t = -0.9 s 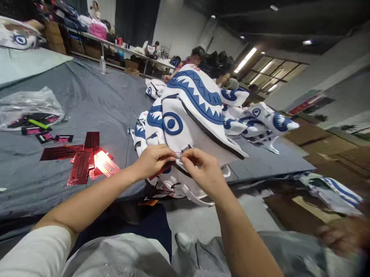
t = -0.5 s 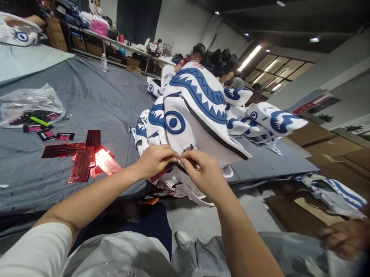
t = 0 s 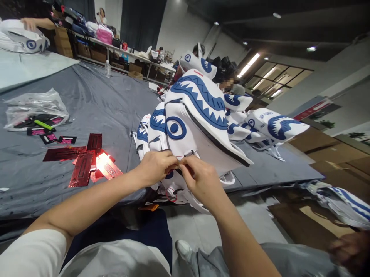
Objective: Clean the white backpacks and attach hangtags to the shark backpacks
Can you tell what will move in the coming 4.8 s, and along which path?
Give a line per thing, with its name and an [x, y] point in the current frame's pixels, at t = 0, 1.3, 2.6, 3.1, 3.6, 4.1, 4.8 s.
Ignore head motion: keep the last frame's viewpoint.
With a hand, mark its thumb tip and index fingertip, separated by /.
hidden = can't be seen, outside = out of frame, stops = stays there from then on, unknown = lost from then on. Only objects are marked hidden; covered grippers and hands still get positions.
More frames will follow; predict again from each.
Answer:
red and black hangtag set: [172, 167] [165, 170] [168, 176] [166, 174] [164, 176] [169, 174] [174, 172]
left hand: [174, 163]/[176, 164] [174, 153]/[175, 152] [180, 162]/[184, 163] [179, 163]/[182, 165] [178, 165]/[178, 168] [175, 166]/[175, 168] [176, 165]/[175, 167]

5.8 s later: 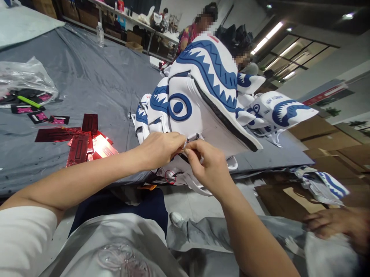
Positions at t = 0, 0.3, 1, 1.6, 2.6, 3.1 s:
red and black hangtag set: [176, 155] [179, 152] [178, 158] [182, 153] [175, 161] [163, 179]
right hand: [188, 149]/[187, 155] [186, 149]/[185, 154] [186, 147]/[189, 143] [185, 146]/[192, 143] [190, 148]/[192, 146] [192, 150]/[193, 150]

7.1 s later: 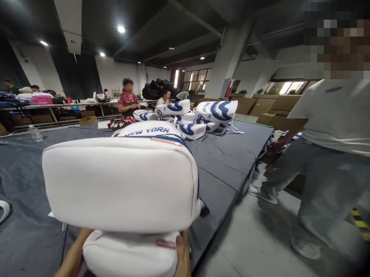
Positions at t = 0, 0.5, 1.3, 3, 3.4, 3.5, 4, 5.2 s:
stack of white and blue shark backpacks: [124, 199] [150, 165] outside stops
pile of shiny red tags: hidden outside outside outside [65, 233] [36, 232] [37, 240] [37, 240]

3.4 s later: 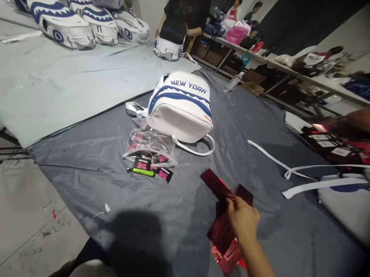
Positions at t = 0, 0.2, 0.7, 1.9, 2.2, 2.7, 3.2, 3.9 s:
pile of shiny red tags: [227, 219] [244, 218] [244, 223] stops
clear plastic bag of tags: [150, 147] [150, 147] [150, 147] [153, 144] [153, 145] [154, 147] [219, 190] [220, 194]
green pen: [142, 172] [142, 172] [146, 184] [151, 167] [159, 166] [172, 170] [230, 240] [179, 212]
loose black and pink tags: [153, 169] [153, 169] [153, 169] [147, 154] [149, 154] [154, 165] [206, 205] [199, 202]
right hand: [229, 199]/[231, 197] [212, 193]/[221, 185] [150, 192]/[149, 188] [155, 166]/[154, 160] [163, 167]/[164, 153] [174, 177]/[172, 171] [224, 243]/[236, 236] [185, 217]/[187, 201]

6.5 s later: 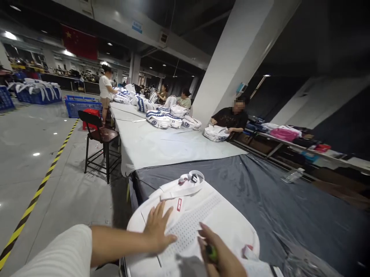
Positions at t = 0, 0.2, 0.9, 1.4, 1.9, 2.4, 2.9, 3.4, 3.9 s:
clear plastic bag of tags: [306, 262] [306, 262] [306, 262] [306, 262] [306, 262] [306, 262] [306, 262] [306, 262] outside
green pen: hidden [184, 250] outside outside outside outside outside outside outside
white New York backpack: [194, 231] [204, 255] [199, 245] [197, 224] [204, 237] [191, 255] [203, 233] [209, 222] [203, 215]
left hand: [176, 239]/[173, 207] [180, 248]/[183, 225] [197, 260]/[210, 250] [245, 273]/[235, 253] outside/[239, 250] [253, 241]/[236, 227] [246, 272]/[231, 255] [241, 261]/[228, 250] [233, 249]/[222, 245]

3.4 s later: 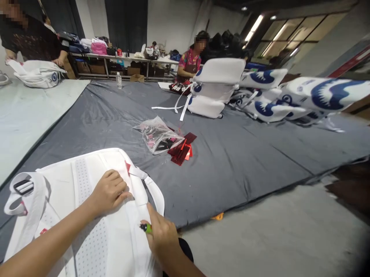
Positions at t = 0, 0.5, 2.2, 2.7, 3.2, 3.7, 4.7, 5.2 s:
clear plastic bag of tags: [158, 135] [158, 136] [133, 152] stops
green pen: [147, 228] [156, 151] [116, 273] [121, 272] outside [121, 251] [107, 275] [118, 233]
white New York backpack: [87, 219] [80, 219] [55, 260] [85, 232] [72, 257] [55, 254] [53, 247] [49, 247]
left hand: [131, 191]/[123, 195] [123, 192]/[118, 199] [110, 223]/[99, 222] unknown
right hand: [145, 224]/[145, 207] [149, 147]/[151, 147] outside/[118, 272] outside/[129, 264] outside/[104, 274] [107, 245]/[114, 234] [88, 267]/[108, 242] [102, 229]/[107, 227]

